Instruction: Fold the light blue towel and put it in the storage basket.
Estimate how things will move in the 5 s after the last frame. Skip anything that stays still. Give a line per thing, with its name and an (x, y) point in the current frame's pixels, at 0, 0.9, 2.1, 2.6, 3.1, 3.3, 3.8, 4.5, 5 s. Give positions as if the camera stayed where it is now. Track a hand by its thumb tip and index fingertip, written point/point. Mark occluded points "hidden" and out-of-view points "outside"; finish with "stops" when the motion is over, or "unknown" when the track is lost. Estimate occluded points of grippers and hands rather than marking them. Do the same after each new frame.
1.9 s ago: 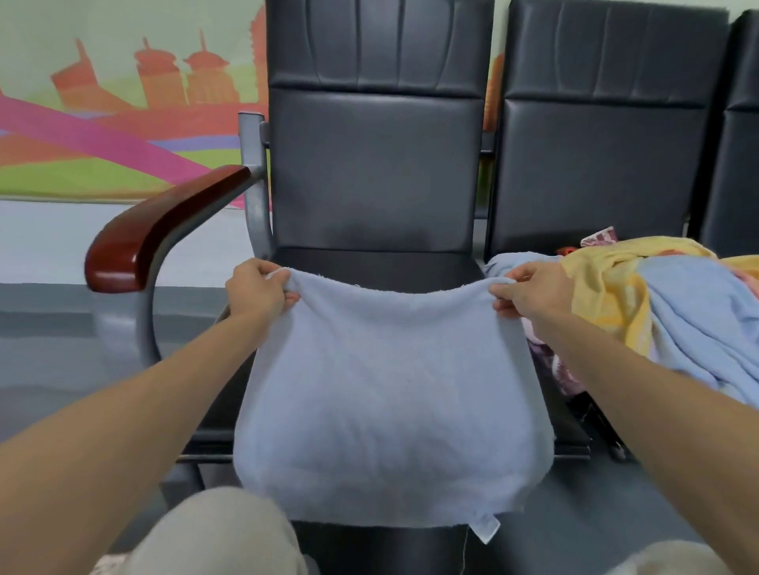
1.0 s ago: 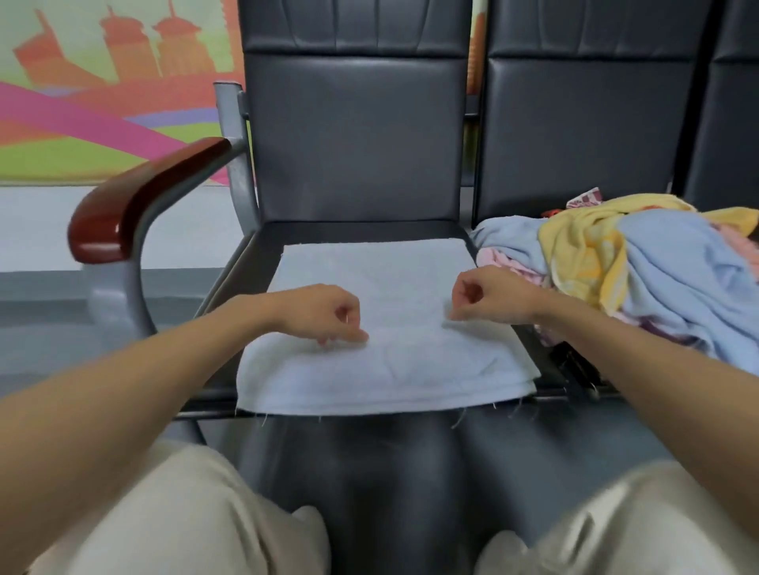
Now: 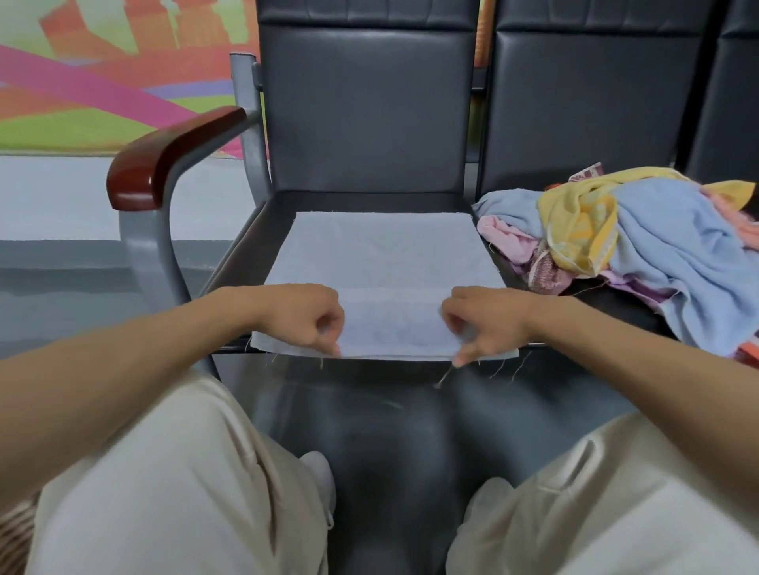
light blue towel: (385, 282) (392, 265) (383, 280) (376, 266) (370, 268) (361, 266) (397, 269) (435, 276) (410, 277)
left hand: (342, 353)/(329, 342) (355, 297)/(342, 281) (282, 229)/(284, 240) (290, 199)/(292, 208) (287, 241)/(261, 235) (291, 259)/(268, 263) (340, 200)/(333, 199) (456, 230)/(454, 225) (391, 266)/(391, 275)
right hand: (452, 364)/(456, 330) (451, 292)/(484, 291) (489, 250)/(491, 264) (455, 214)/(454, 221) (422, 236)/(419, 230) (393, 261)/(396, 251) (446, 229)/(442, 215) (490, 247)/(479, 248) (450, 258)/(432, 265)

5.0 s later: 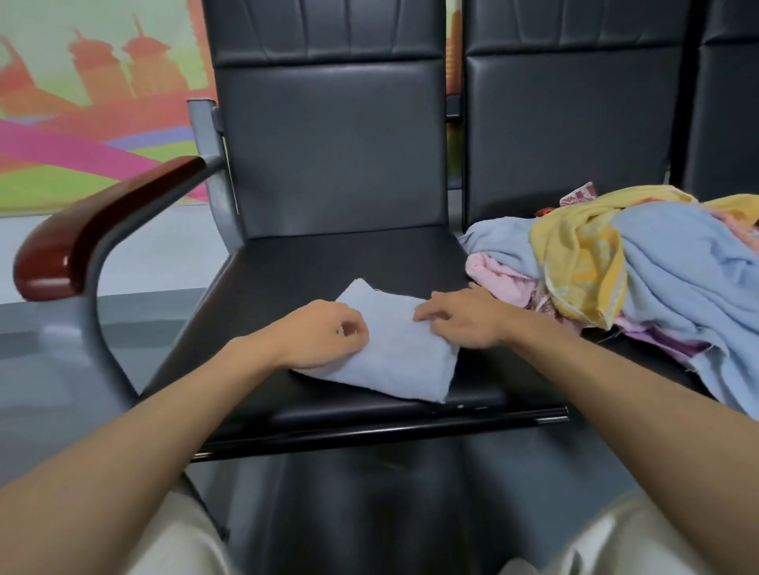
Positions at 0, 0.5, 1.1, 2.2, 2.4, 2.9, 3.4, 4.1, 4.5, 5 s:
light blue towel: (389, 344) (359, 347) (362, 353) (389, 356) (367, 336) outside outside outside outside hidden
left hand: (364, 335)/(367, 344) (318, 388)/(334, 348) (320, 300)/(321, 290) (359, 321)/(345, 312) (340, 282)/(331, 274) outside outside outside (1, 504)/(9, 496) (454, 292)/(462, 296)
right hand: (434, 316)/(415, 323) (393, 383)/(405, 356) (423, 335)/(416, 331) (441, 373)/(434, 361) (413, 358)/(416, 337) (62, 408)/(107, 398) outside outside (89, 502)/(115, 504) (535, 312)/(536, 315)

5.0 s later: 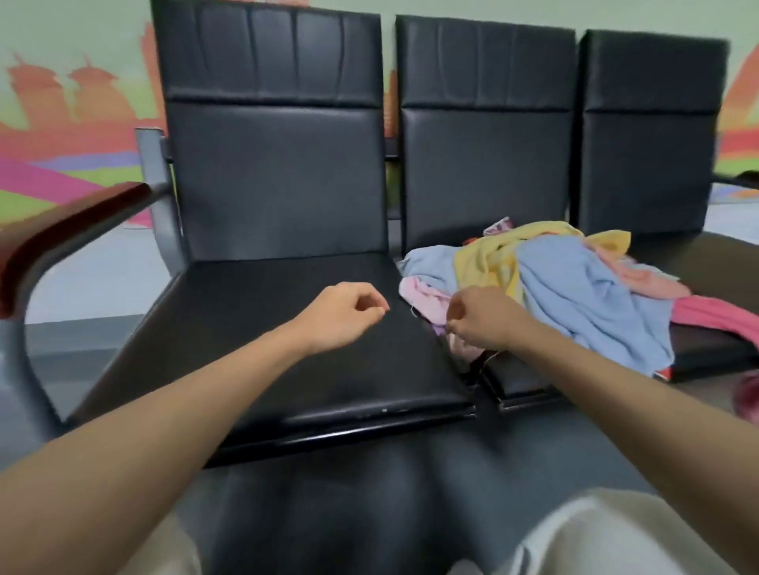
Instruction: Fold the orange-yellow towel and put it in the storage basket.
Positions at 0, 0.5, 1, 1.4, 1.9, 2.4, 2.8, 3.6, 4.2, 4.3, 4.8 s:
orange-yellow towel: (496, 258) (496, 263) (469, 254) (360, 303) (305, 373) (326, 377) (332, 397) (312, 408) (295, 405) (309, 405) (319, 390)
left hand: (383, 307)/(390, 310) (501, 319)/(494, 316) (395, 254)/(404, 252) (320, 298)/(314, 327) (290, 347)/(279, 346) (269, 335)/(275, 329) (325, 305)/(323, 308) (226, 318)/(219, 321) (225, 295)/(237, 303) (220, 288)/(225, 292) (193, 293)/(183, 290)
right hand: (451, 323)/(453, 327) (509, 302)/(500, 291) (487, 264)/(478, 273) (372, 305)/(374, 287) (337, 315)/(342, 326) (394, 330)/(422, 352) (370, 329)/(375, 323) (366, 357)/(375, 362) (368, 312)/(359, 305) (388, 291)/(377, 283) (423, 272)/(417, 265)

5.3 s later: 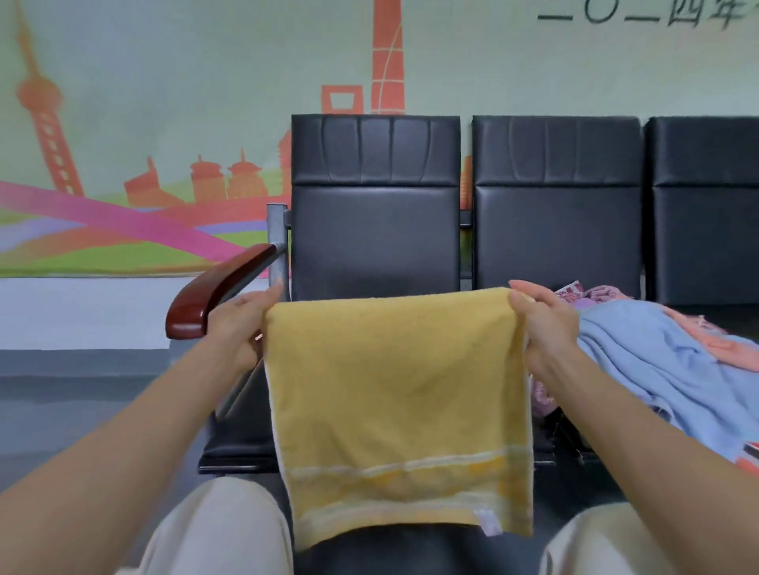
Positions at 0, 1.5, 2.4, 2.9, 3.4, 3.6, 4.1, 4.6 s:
orange-yellow towel: (400, 409) (411, 440) (397, 421) (395, 394) (387, 376) stops
left hand: (285, 282)/(274, 294) (286, 331)/(273, 337) (303, 326)/(301, 324) (335, 319)/(331, 298) (391, 420)/(382, 398) (359, 418)/(377, 378) (340, 432)/(344, 373) (306, 394)/(308, 373)
right hand: (508, 296)/(509, 283) (546, 328)/(551, 322) (482, 317)/(476, 327) (446, 329)/(451, 310) (401, 413)/(404, 402) (396, 430)/(399, 405) (399, 429)/(401, 407) (401, 414)/(413, 407)

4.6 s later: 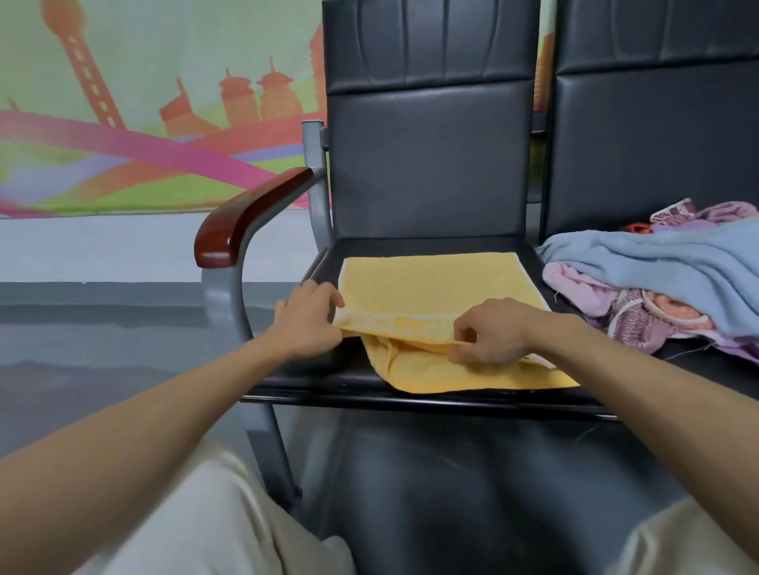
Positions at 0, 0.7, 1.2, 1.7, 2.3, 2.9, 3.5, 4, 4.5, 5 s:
orange-yellow towel: (436, 314) (432, 319) (428, 325) (434, 321) (434, 310) (432, 308) (426, 328) (412, 314) (417, 316) (441, 336)
left hand: (343, 329)/(344, 306) (380, 343)/(400, 336) (323, 308)/(298, 345) (415, 386)/(405, 360) (403, 350)/(404, 353) (349, 332)/(319, 337) (325, 289)/(333, 296) (311, 274)/(327, 269) (333, 289)/(337, 276) (355, 278)/(360, 280)
right hand: (449, 354)/(464, 347) (459, 283)/(458, 299) (383, 322)/(379, 328) (479, 392)/(483, 357) (535, 357)/(533, 356) (541, 320)/(557, 313) (549, 321)/(562, 317) (484, 256)/(483, 255) (495, 283)/(495, 283) (530, 287)/(532, 290)

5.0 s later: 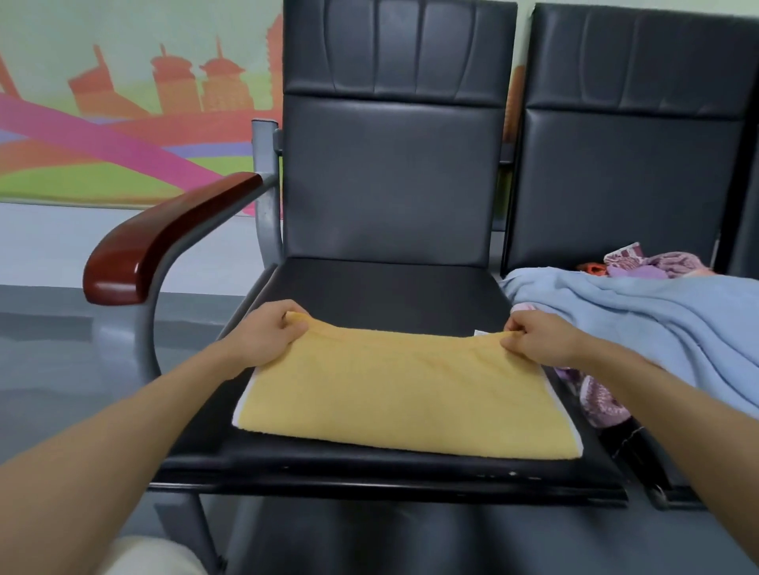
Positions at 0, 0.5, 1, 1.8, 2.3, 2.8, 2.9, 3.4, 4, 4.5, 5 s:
orange-yellow towel: (406, 391) (405, 385) (383, 381) (491, 392) (485, 388) (450, 401) (453, 400) (451, 385) (442, 380) (455, 425) (261, 388)
left hand: (307, 319)/(313, 320) (306, 316)/(299, 303) (299, 360)/(276, 359) (520, 353)/(516, 348) (452, 366)/(470, 367) (418, 406)/(420, 399) (417, 436)/(419, 401) (411, 393)/(413, 385) (402, 336)/(369, 347) (424, 380)/(403, 379) (211, 344)/(213, 314)
right hand: (503, 337)/(506, 341) (501, 334)/(506, 330) (413, 382)/(410, 360) (559, 348)/(553, 353) (514, 372)/(519, 386) (470, 363)/(461, 355) (473, 354)/(467, 351) (502, 436)/(498, 406) (484, 366)/(495, 369) (510, 446)/(497, 423) (320, 443)/(338, 398)

